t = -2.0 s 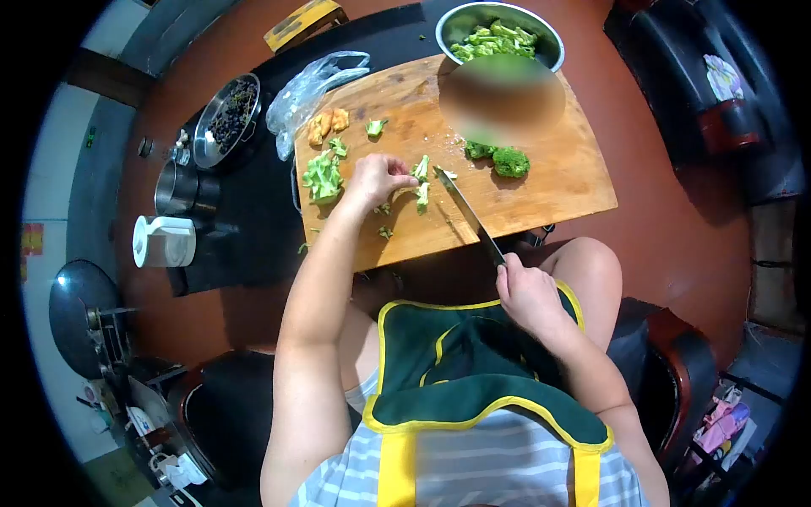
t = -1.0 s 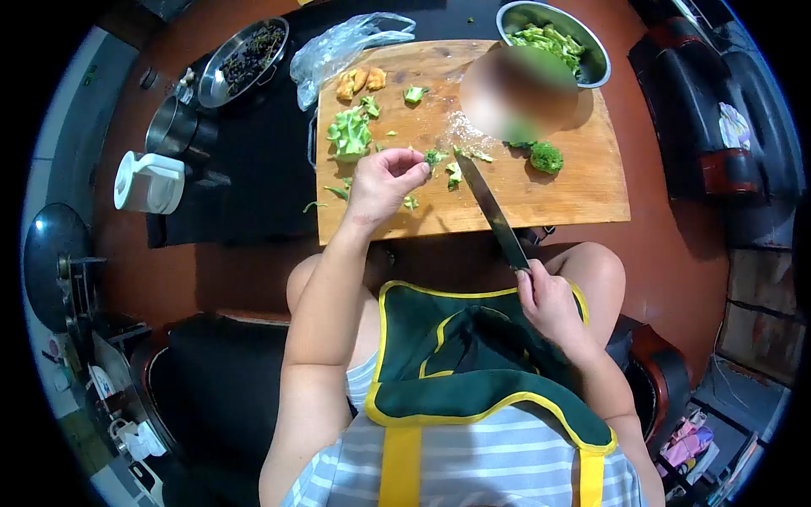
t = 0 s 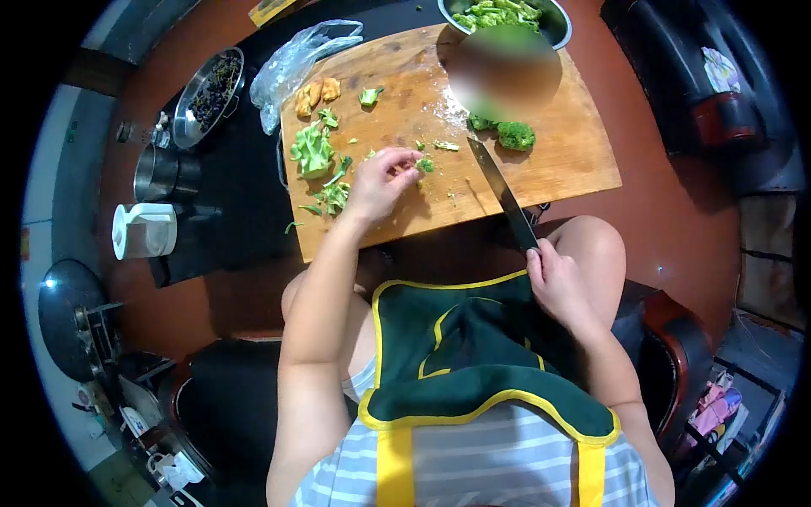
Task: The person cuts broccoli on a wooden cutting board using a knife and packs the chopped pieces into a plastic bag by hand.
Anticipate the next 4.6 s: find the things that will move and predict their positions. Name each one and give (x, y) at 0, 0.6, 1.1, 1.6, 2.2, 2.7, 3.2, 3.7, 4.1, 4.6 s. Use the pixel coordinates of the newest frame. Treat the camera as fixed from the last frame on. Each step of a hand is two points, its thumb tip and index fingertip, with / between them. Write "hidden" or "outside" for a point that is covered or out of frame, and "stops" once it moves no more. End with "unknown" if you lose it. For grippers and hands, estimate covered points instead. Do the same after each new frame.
kitchen knife: (507, 200) (496, 202) (508, 197) (526, 192) (534, 184) (538, 195) (523, 195) (516, 195) (501, 201) (472, 210)
small broccoli floret: (423, 165) (434, 192) outside hidden hidden hidden hidden hidden hidden hidden
large broccoli floret: (483, 120) (483, 120) (483, 120) (483, 120) (483, 120) (438, 137) (462, 171) (441, 150) (423, 156) (420, 157)
left hand: (416, 175)/(421, 158) (426, 202)/(432, 179) outside (421, 96)/(417, 92) (445, 125)/(457, 108) (437, 151)/(434, 119) (460, 182)/(455, 134) (441, 165)/(434, 126) (426, 172)/(409, 150) (419, 168)/(412, 150)
right hand: (531, 253)/(536, 256) (523, 253)/(530, 256) (532, 247)/(537, 250) (544, 243)/(547, 245) (549, 241)/(549, 240) (549, 249)/(548, 250) (539, 254)/(539, 254) (534, 255)/(536, 253) (528, 256)/(535, 256) (510, 259)/(515, 257)

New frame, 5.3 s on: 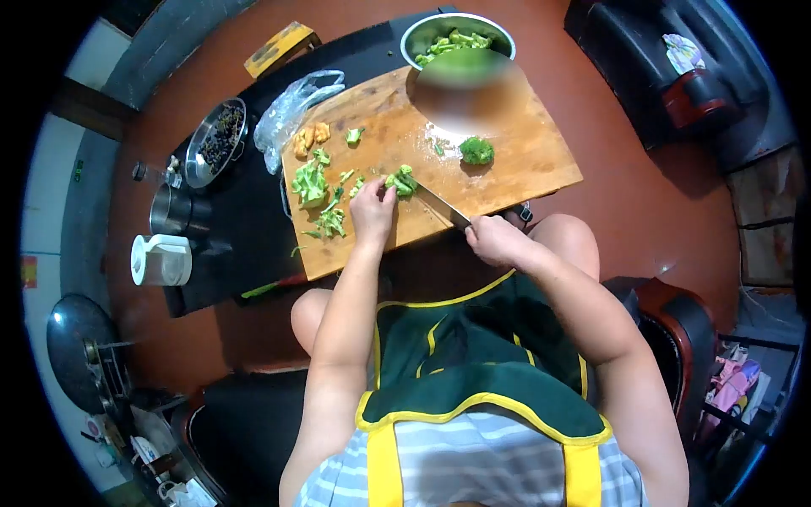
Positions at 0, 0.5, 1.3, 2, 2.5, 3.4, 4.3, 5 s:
kitchen knife: (446, 210) (461, 212) (446, 209) (452, 218) (447, 227) (526, 160) (532, 157) (502, 189)
large broccoli floret: (400, 183) (406, 185) (407, 179) (403, 195) (405, 196) (436, 154) hidden hidden
round dark green broccoli floret: (476, 151) (476, 151) (476, 151) (476, 151) (476, 151) (476, 151) (460, 173) (446, 210)
left hand: (393, 189)/(385, 180) (401, 193)/(396, 180) (402, 186)/(399, 179) (399, 208)/(391, 192) (397, 204)/(390, 199) (440, 168)/(430, 147) (452, 177)/(459, 168) (452, 204)/(448, 192)
right hand: (468, 230)/(472, 232) (487, 247)/(498, 250) (482, 242)/(486, 243) (488, 245)/(497, 248) (487, 253)/(491, 252) (540, 206)/(535, 215) (548, 205)/(546, 213) (525, 230)/(526, 230)

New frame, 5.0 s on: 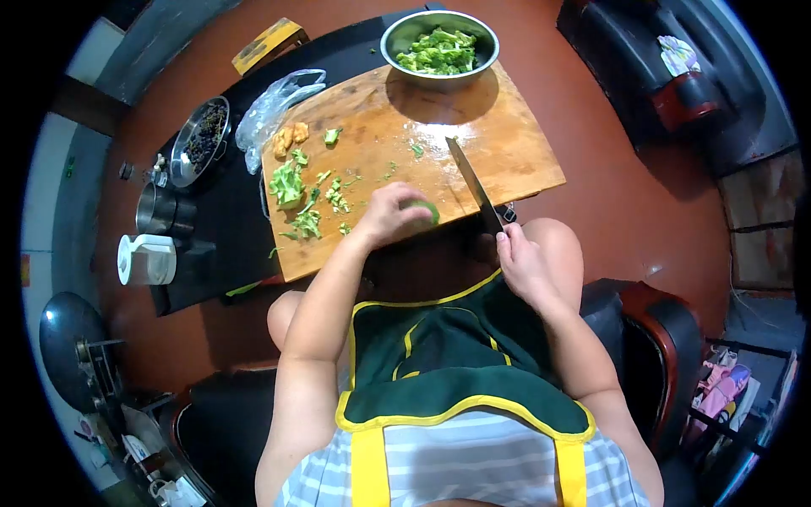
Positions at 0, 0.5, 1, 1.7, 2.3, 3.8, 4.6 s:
kitchen knife: (478, 191) (438, 223) (436, 224) (430, 217) (433, 219) (437, 216) (417, 221)
round dark green broccoli floret: (422, 212) (384, 181) (385, 182) (386, 181) (380, 180) (380, 184) (375, 185)
left hand: (426, 207)/(423, 195) (381, 193)/(371, 174) (382, 187)/(375, 173) (378, 189)/(374, 179) (373, 178)/(369, 170) (367, 184)/(368, 174) (365, 197)/(365, 182)
right hand: (500, 234)/(502, 234) (472, 265)/(480, 265) (472, 265)/(481, 265) (460, 252)/(465, 253) (461, 259)/(468, 261) (459, 235)/(457, 253) (443, 255)/(452, 259)

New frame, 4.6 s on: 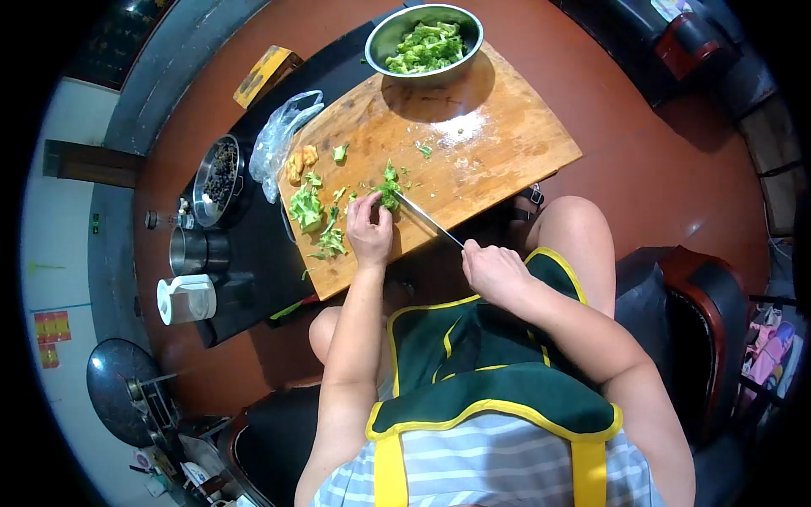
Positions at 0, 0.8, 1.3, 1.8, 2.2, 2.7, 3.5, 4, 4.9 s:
kitchen knife: (433, 223) (436, 224) (444, 209) (446, 221) (444, 221) (454, 212) (435, 225) (447, 213) (438, 228)
bunch of chopped broccoli pieces: hidden (398, 181) (411, 164) (411, 164) (411, 164) (418, 155) (397, 170) stops
right hand: (465, 254)/(475, 256) (466, 247)/(473, 254) (480, 241)/(493, 242) (482, 255)/(492, 259) (476, 247)/(484, 248) (482, 234)/(491, 240) (480, 254)/(484, 251) (483, 240)/(497, 242) (478, 255)/(491, 256)

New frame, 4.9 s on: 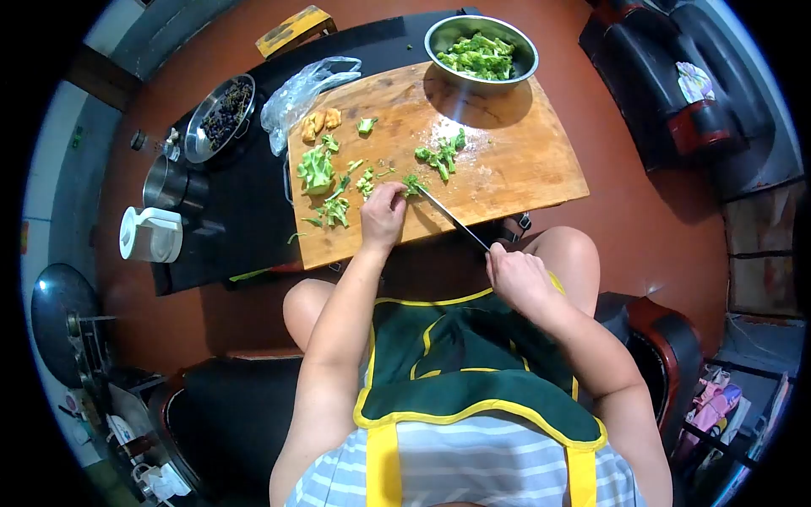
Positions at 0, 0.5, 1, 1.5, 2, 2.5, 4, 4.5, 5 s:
kitchen knife: (457, 223) (455, 223) (519, 183) (495, 177) (466, 173) (531, 53) (398, 180) (378, 157) (360, 149)
round dark green broccoli floret: (412, 185) (416, 187) (405, 200) hidden hidden hidden hidden hidden hidden
bunch of chopped broccoli pieces: (442, 155) (442, 155) (442, 155) (456, 148) (443, 130) (501, 33) hidden hidden hidden
thick pale green broccoli stalk: (316, 169) (316, 169) (316, 169) (316, 169) (316, 169) (316, 169) (316, 169) (319, 166) (339, 171)
small broccoli stem chunk: (366, 125) (366, 125) (366, 125) (366, 125) (366, 125) (366, 125) (366, 125) (347, 149) hidden
left hand: (400, 198)/(401, 188) (405, 200)/(406, 194) (386, 203)/(384, 189) (448, 152)/(427, 131) (448, 124)/(443, 121) (500, 19)/(483, 28) (299, 189)/(289, 178) (318, 171)/(297, 164) (308, 173)/(305, 162)
right hand: (490, 258)/(501, 261) (493, 257)/(496, 255) (528, 205)/(524, 220) (513, 187)/(510, 199) (478, 188)/(479, 199) (542, 70)/(538, 85) (431, 212)/(428, 201) (415, 168)/(413, 160) (399, 152)/(391, 142)

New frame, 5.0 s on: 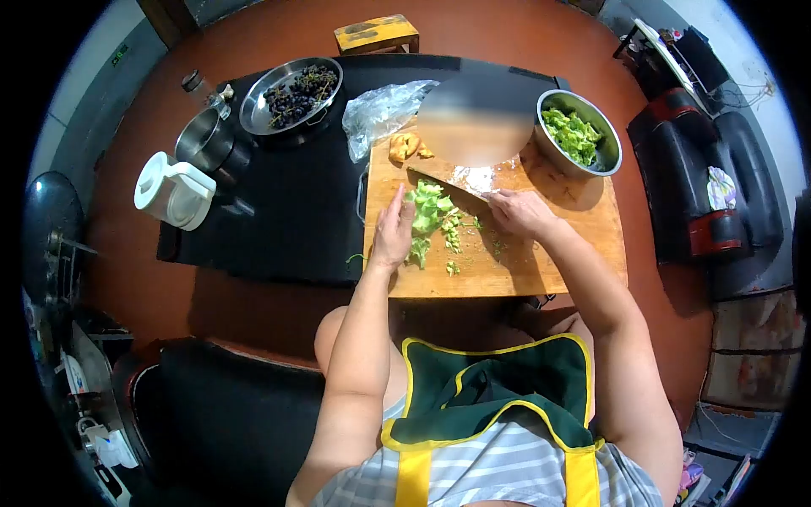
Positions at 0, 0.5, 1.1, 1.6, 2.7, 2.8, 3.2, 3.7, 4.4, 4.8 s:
kitchen knife: (456, 193) (538, 222) (519, 252) (551, 269) (546, 249) (545, 247) (546, 239) (488, 258) (524, 243) (556, 247)
clear plastic bag: (379, 112) (379, 112) (379, 112) (379, 112) (379, 112) (379, 112) (387, 94) (353, 179) (376, 213) (412, 219)
thick pale green broccoli stalk: (427, 207) (430, 216) (465, 210) stops
left hand: (409, 201)/(397, 185) (416, 219)/(394, 200) (444, 210)/(430, 186) (451, 248)/(414, 211) (432, 166)/(431, 160) (444, 120)/(445, 116) (391, 84)/(377, 87) (324, 210)/(318, 200) (319, 292)/(328, 278) (387, 243)/(367, 223)
right hand: (495, 209)/(488, 196) (557, 256)/(555, 241) (528, 277)/(528, 264) (553, 297)/(550, 294) (553, 280)/(546, 280) (553, 281)/(548, 280) (557, 276)/(552, 274) (534, 301)/(530, 288) (541, 247)/(531, 254) (567, 265)/(562, 269)

